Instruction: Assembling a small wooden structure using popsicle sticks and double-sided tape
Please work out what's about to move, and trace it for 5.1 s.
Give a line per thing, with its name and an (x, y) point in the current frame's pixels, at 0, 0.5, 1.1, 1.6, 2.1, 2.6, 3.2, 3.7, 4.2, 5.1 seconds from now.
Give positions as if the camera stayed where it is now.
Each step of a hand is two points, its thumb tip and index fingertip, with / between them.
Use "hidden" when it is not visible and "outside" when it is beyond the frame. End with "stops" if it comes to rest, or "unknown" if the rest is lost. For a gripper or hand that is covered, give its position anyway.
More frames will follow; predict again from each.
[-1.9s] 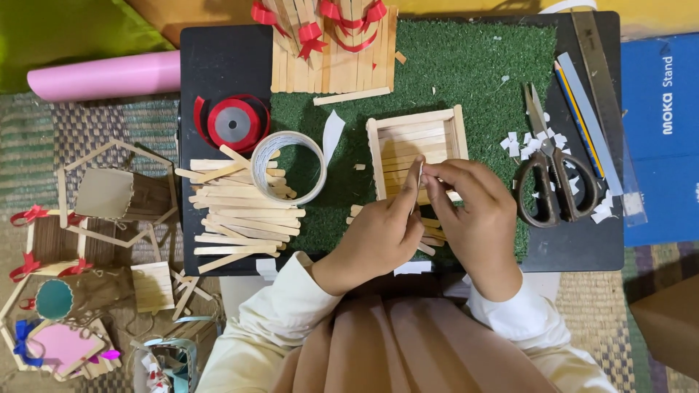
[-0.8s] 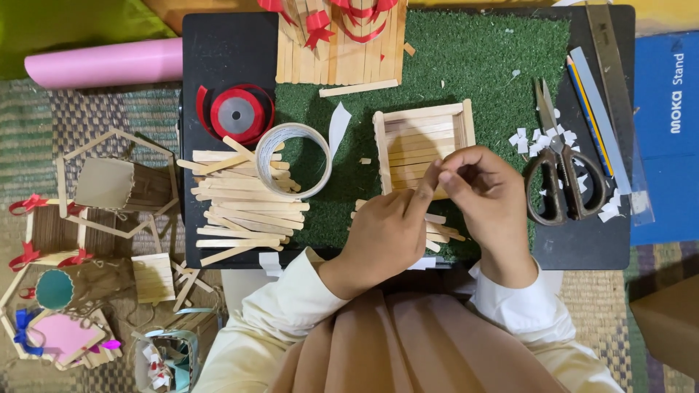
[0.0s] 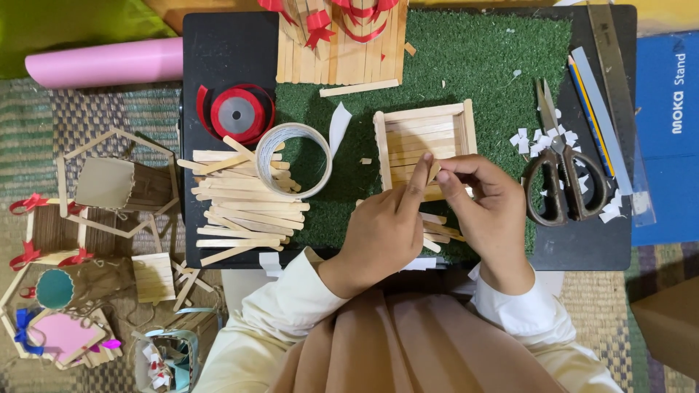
wooden popsicle stick: (427, 182) (427, 182) (428, 183) (428, 182) (429, 182) (432, 185) (388, 172) (372, 195) (442, 94) (415, 108)
small white piece of tape backing: hidden hidden hidden hidden hidden hidden (375, 139) (364, 148) (325, 116) hidden
left hand: (410, 204)/(432, 152) (411, 207)/(432, 152) (414, 206)/(433, 153) (410, 200)/(432, 151) (408, 199)/(431, 153) (415, 202)/(438, 155) (413, 182)/(372, 113) (412, 207)/(356, 120) (382, 146)/(311, 96) (374, 105)/(398, 45)
right hand: (439, 174)/(440, 165) (442, 174)/(439, 167) (441, 174)/(439, 165) (447, 175)/(444, 169) (449, 178)/(444, 173) (453, 175)/(449, 179) (568, 142)/(587, 132) (430, 214)/(429, 206) (484, 109)/(487, 92) (458, 107)/(452, 95)

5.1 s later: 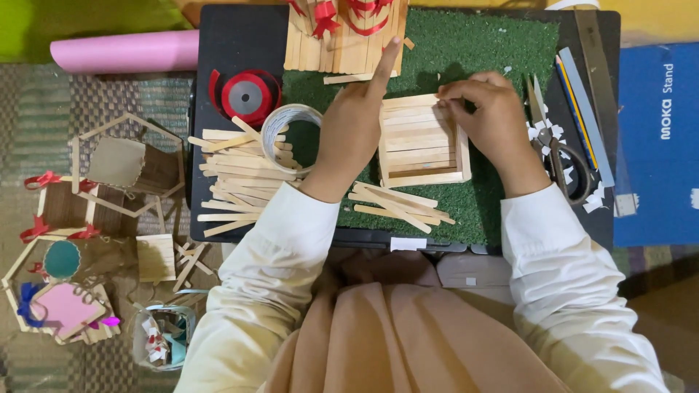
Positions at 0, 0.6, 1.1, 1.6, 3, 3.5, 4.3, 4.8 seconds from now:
wooden popsicle stick: (394, 210) (394, 210) (394, 210) (394, 210) (389, 198) (421, 95) (421, 118) (386, 108)
small white piece of tape backing: hidden hidden hidden hidden hidden (418, 74) (449, 107) (495, 81)
left hand: (373, 100)/(393, 43) (384, 100)/(404, 47) (385, 100)/(402, 46) (378, 100)/(406, 47) (399, 101)/(400, 54) (410, 120)/(428, 57) (431, 125)/(458, 83) (379, 89)/(394, 33)
right hand: (449, 106)/(443, 94) (456, 96)/(448, 87) (457, 101)/(453, 94) (454, 100)/(451, 89) (428, 208)/(407, 183) (444, 111)/(448, 102) (453, 116)/(453, 123) (485, 112)/(496, 83)

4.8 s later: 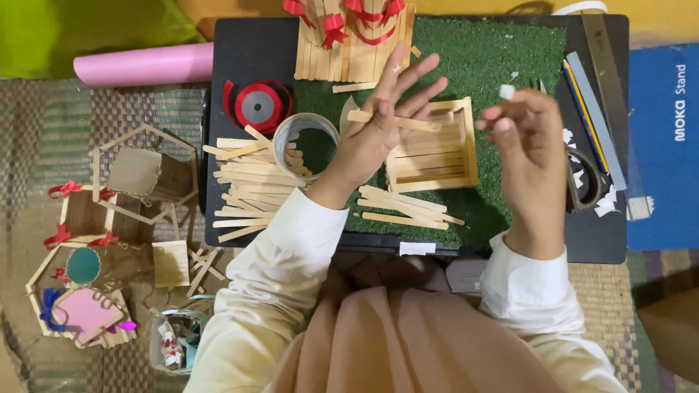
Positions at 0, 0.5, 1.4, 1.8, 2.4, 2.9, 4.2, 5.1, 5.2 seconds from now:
wooden popsicle stick: (395, 121) (403, 132) (410, 169) (397, 161) (399, 164) (395, 158) (396, 165) (394, 177) (399, 183)
small white piece of tape backing: (507, 92) (498, 96) (567, 115) (618, 83) (578, 94) (604, 103) (614, 61) (535, 185) (535, 185)
left hand: (389, 101)/(404, 45) (431, 131)/(411, 63) (424, 163)/(414, 110) (411, 154)/(404, 105) (410, 159)/(405, 110) (414, 164)/(400, 109) (416, 169)/(401, 113) (414, 177)/(391, 131) (418, 183)/(402, 143)
right hand: (497, 122)/(508, 94) (457, 143)/(501, 101) (516, 141)/(570, 121) (575, 121)/(618, 89) (529, 121)/(579, 100) (574, 133)/(610, 106) (558, 133)/(623, 68) (556, 167)/(556, 182) (548, 170)/(551, 191)

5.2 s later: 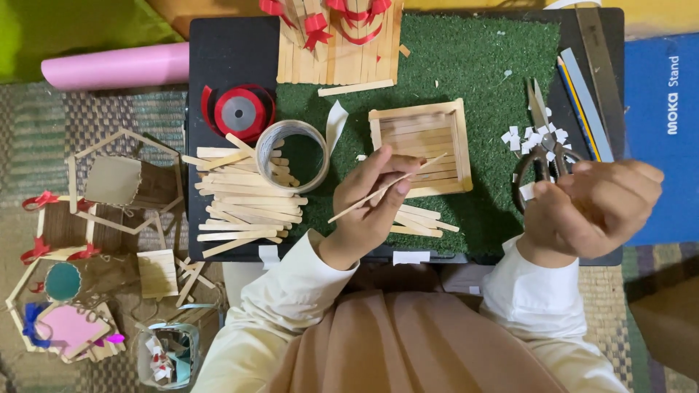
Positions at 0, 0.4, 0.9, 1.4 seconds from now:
wooden popsicle stick: (388, 188) (397, 192) (400, 202) (398, 205)
left hand: (407, 186)/(388, 147) (416, 185)/(404, 143) (417, 185)/(418, 158) (420, 193)/(420, 166)
right hand: (543, 169)/(546, 191) (453, 158)/(448, 164) (444, 161)/(443, 163) (446, 165)/(444, 168)

